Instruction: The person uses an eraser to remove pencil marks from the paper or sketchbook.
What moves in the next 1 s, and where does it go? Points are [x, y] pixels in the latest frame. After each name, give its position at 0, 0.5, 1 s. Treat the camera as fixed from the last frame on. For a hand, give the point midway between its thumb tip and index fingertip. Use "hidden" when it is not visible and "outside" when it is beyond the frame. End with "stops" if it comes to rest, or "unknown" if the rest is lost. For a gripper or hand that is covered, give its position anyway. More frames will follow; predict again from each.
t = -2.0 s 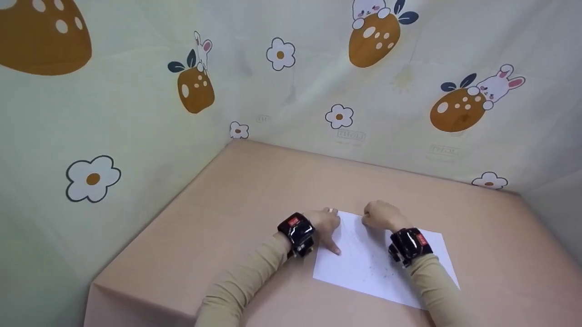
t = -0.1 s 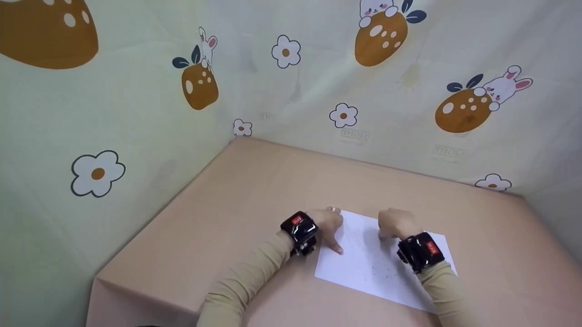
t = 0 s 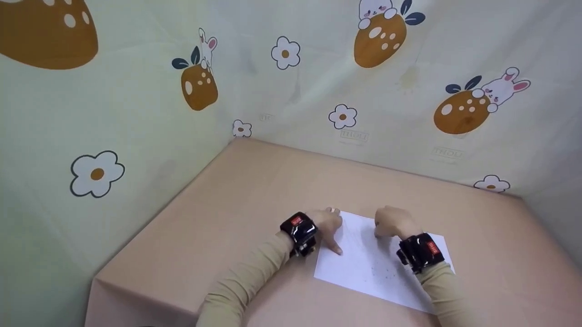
small white eraser: [377, 225] [374, 221] [365, 220]
right hand: [379, 233] [375, 231] [363, 230]

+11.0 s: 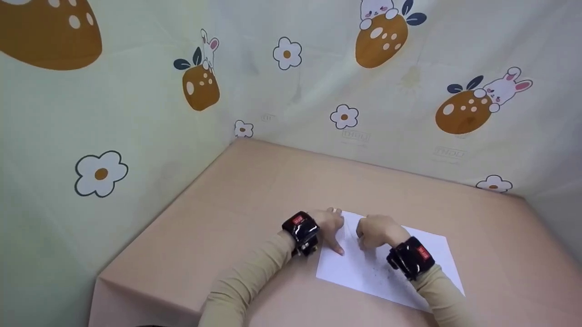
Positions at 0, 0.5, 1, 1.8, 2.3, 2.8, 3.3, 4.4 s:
small white eraser: [360, 237] hidden hidden [345, 215] stops

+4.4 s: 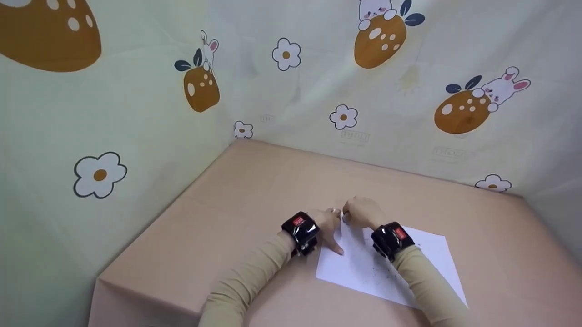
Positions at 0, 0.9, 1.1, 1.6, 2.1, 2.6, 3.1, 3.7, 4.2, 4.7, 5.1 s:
small white eraser: [346, 217] [346, 216] [349, 224] [354, 232] [353, 234] [356, 235] [356, 235] [359, 236] [356, 236] stops
right hand: [344, 222] [347, 221] [347, 226] [350, 235] [351, 238] [352, 239] [353, 236] [357, 245] [354, 244] stops

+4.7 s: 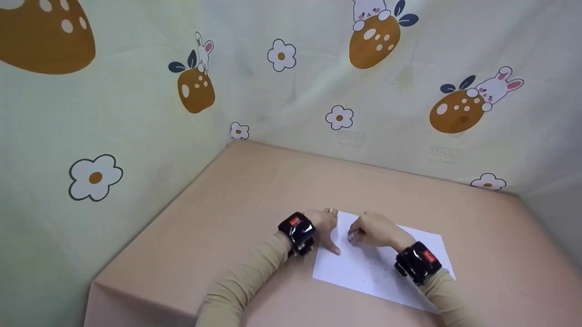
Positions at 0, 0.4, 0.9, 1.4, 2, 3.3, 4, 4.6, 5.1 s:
small white eraser: [352, 236] [349, 236] [346, 217] [342, 216] [342, 221] [351, 240] [346, 229] stops
right hand: [350, 242] [347, 243] [342, 223] [338, 225] [341, 230] [346, 244] [342, 236] [345, 242] [349, 240]

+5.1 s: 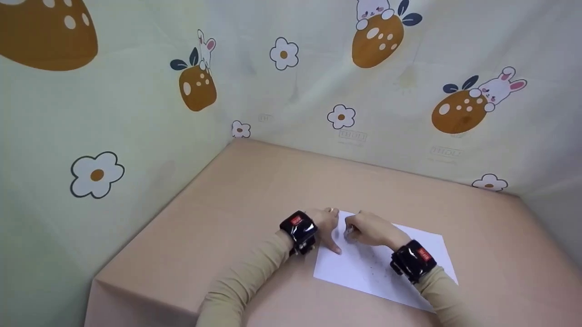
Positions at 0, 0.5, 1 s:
small white eraser: [348, 233] [348, 235] [372, 227]
right hand: [350, 240] [349, 243] [370, 236]

